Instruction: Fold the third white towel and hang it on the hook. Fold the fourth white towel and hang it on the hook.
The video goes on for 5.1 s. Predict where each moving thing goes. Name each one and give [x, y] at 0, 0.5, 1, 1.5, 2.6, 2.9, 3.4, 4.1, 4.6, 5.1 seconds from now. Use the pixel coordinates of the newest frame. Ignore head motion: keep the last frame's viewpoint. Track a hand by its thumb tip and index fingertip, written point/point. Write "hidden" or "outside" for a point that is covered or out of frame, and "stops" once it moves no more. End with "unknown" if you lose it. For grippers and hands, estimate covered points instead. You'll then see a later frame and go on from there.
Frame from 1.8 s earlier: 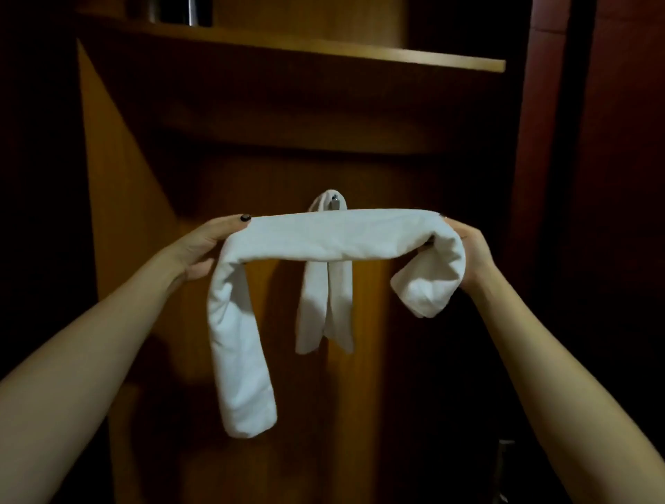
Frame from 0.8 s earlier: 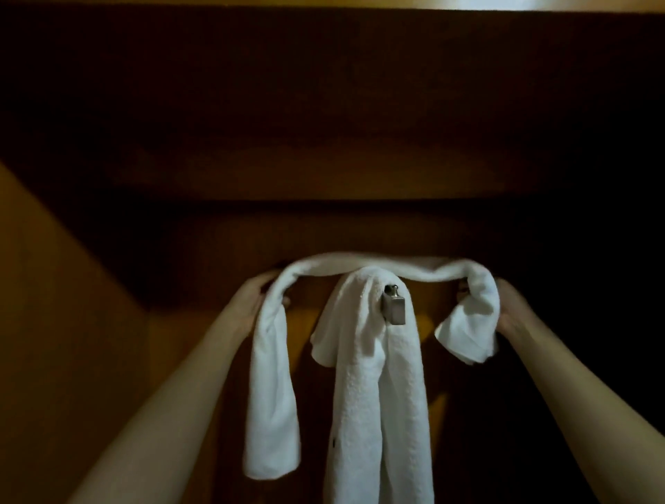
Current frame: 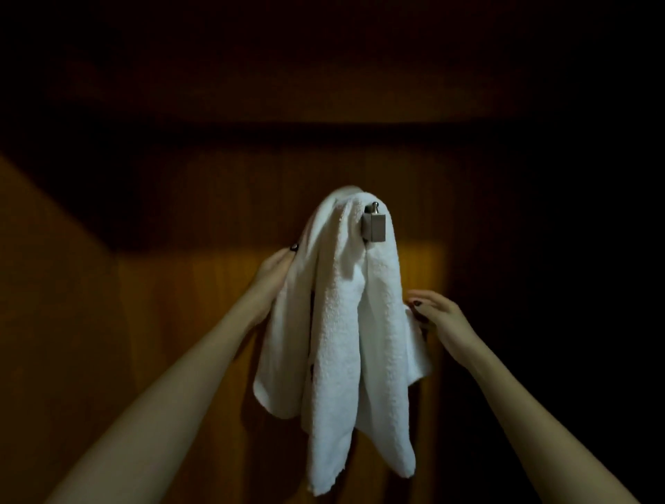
plain white towel: [299, 281] [307, 302] [312, 252] [304, 235] [308, 324] stops
left hand: [298, 251]/[307, 253] [307, 263]/[303, 239] [321, 216]/[322, 210] [321, 190]/[324, 188] [297, 298]/[304, 284] [319, 394]/[325, 372] outside unknown
right hand: [414, 303]/[404, 295] [401, 237]/[396, 219] [367, 204]/[364, 196] [378, 186]/[373, 182] [417, 277]/[413, 268] [430, 399]/[427, 380] outside unknown

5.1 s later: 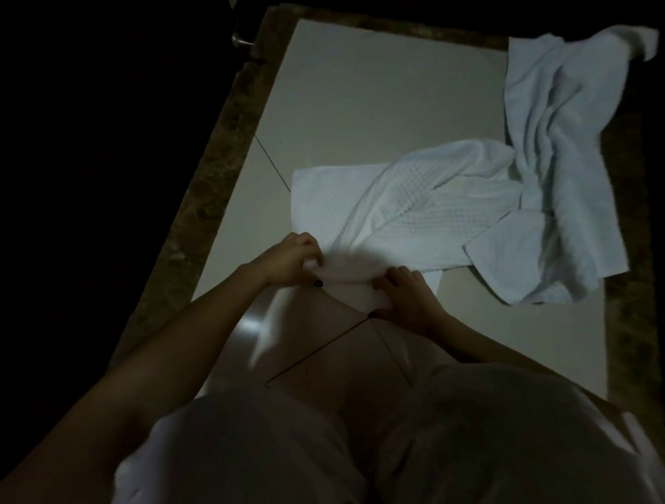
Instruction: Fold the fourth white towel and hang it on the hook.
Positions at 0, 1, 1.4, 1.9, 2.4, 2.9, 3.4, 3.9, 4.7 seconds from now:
textured white towel: [395, 218] [391, 186] hidden hidden hidden hidden hidden hidden hidden
left hand: [319, 285]/[321, 264] [323, 157]/[301, 164] unknown
right hand: [371, 312]/[376, 283] [453, 163]/[478, 149] unknown

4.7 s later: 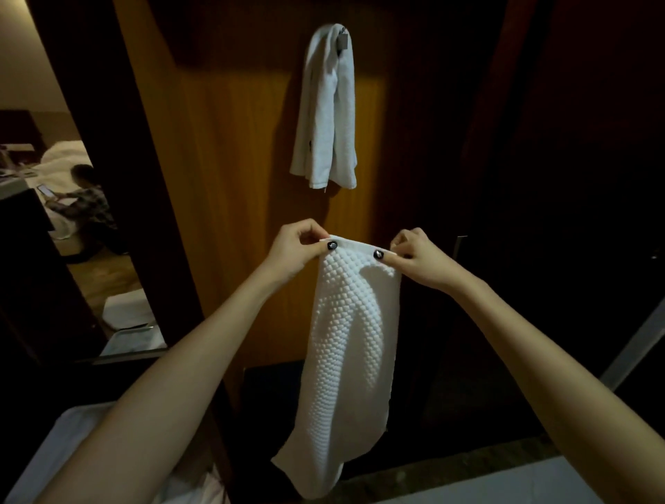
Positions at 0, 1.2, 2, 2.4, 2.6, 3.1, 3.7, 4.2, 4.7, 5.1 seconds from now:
textured white towel: [346, 364] [354, 352] [365, 339] [369, 340] [371, 336] [362, 305] [383, 301] [362, 300] [379, 322] [398, 302]
left hand: [332, 244]/[329, 241] [319, 247]/[317, 249] [369, 230]/[371, 229] [365, 233]/[366, 210] [365, 228]/[368, 202] [339, 182]/[369, 150] [371, 179]/[377, 147] [353, 175]/[341, 153] [344, 230]/[352, 237] [373, 254]/[379, 271]
right hand: [374, 254]/[399, 276] [394, 256]/[381, 238] [371, 242]/[376, 237] [368, 223]/[381, 228] [370, 209]/[382, 219] [402, 180]/[415, 178] [422, 148]/[442, 91] [380, 238]/[390, 190] [404, 206]/[401, 197] [420, 197]/[418, 185]

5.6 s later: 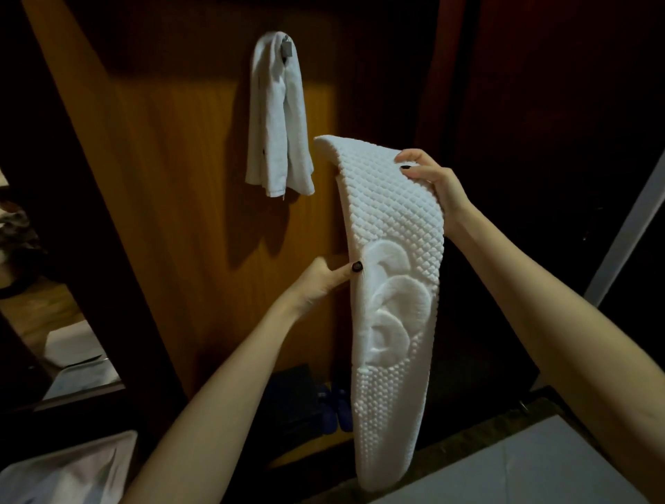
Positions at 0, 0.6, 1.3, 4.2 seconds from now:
textured white towel: [393, 307] [361, 298] [337, 291] [236, 96]
left hand: [370, 265]/[361, 275] [344, 264]/[348, 266] [315, 292]/[313, 261] [241, 50]/[243, 55]
right hand: [400, 176]/[397, 163] [397, 179]/[396, 168] [361, 171]/[361, 163] [328, 75]/[323, 87]

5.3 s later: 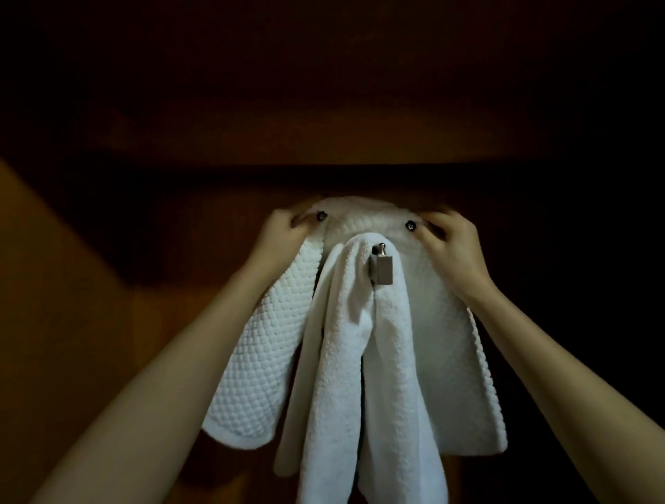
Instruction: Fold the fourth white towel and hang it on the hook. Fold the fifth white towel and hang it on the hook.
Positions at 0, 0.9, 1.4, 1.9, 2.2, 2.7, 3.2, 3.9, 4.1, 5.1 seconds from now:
textured white towel: [289, 301] [308, 347] outside stops
left hand: [319, 218]/[328, 209] [310, 267]/[319, 248] [334, 324]/[328, 284] outside unknown
right hand: [412, 223]/[409, 217] [422, 268]/[394, 267] [430, 325]/[428, 308] outside unknown

